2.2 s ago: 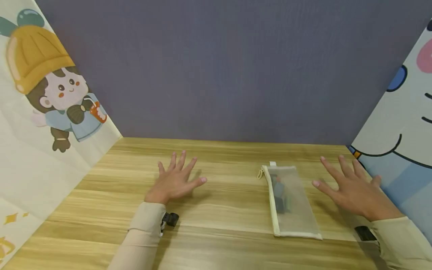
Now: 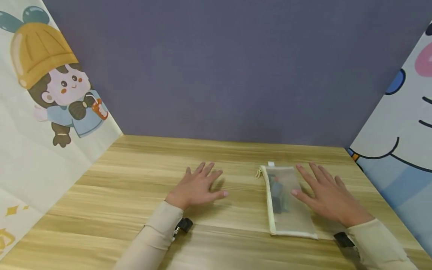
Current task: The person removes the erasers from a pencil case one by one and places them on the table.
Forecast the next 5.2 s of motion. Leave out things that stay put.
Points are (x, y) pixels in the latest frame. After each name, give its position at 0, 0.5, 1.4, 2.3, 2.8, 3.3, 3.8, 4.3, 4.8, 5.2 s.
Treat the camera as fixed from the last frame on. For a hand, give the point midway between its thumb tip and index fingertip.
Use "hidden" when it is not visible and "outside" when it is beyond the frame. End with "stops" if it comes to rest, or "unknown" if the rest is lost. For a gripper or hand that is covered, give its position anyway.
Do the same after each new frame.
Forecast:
left hand: (226, 183) (228, 188) (231, 185) (250, 180) (255, 177) (259, 175) (261, 176) (262, 176) stops
right hand: (299, 179) (298, 181) (287, 181) (284, 185) (286, 185) (287, 186) (288, 185) (287, 187) stops

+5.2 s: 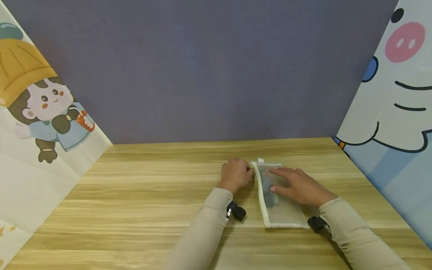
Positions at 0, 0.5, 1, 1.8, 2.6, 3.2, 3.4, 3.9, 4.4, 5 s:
right hand: (273, 180) (272, 180) (269, 182) (268, 185) (267, 184) (268, 187) (266, 188) (266, 187) (266, 186) (269, 185)

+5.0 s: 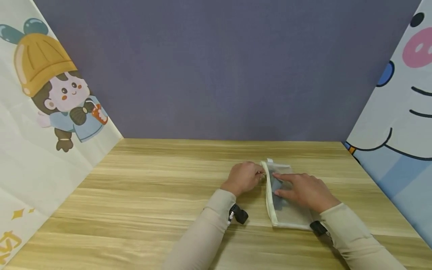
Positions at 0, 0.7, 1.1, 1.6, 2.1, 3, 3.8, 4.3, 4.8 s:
translucent mesh pencil case with cream zipper: (287, 195) (286, 195) (287, 195) (286, 194) (286, 193) (290, 174) (290, 175) (290, 175) (288, 183)
left hand: (267, 176) (265, 180) (264, 180) (264, 180) (264, 180) (270, 167) (270, 166) (271, 167) (270, 174)
right hand: (276, 185) (276, 184) (276, 187) (275, 191) (275, 188) (281, 171) (284, 172) (285, 172) (282, 180)

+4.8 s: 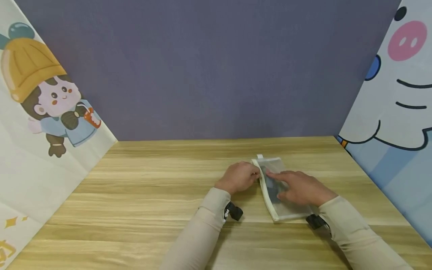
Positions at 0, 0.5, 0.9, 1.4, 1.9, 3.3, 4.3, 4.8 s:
left hand: (262, 179) (261, 178) (260, 179) (260, 179) (259, 181) (260, 186) stops

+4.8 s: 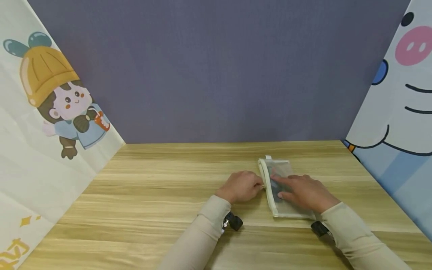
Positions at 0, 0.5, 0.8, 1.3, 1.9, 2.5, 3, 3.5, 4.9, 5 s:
left hand: (264, 190) (265, 190) (265, 192) (265, 196) (266, 206) (268, 216) (266, 219) stops

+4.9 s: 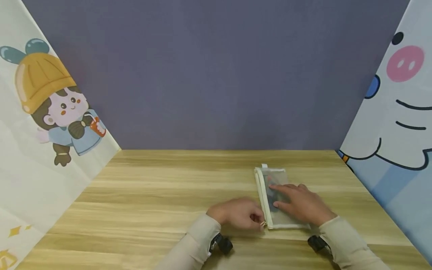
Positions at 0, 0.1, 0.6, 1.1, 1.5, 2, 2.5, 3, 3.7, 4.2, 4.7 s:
left hand: (263, 230) (263, 231) (259, 229) (263, 231) (264, 230) (265, 229) (265, 226) (264, 217) (259, 205) stops
right hand: (274, 196) (275, 196) (274, 197) (274, 196) (276, 195) (278, 194) (281, 194) (283, 194) (281, 190) (273, 184) (270, 182)

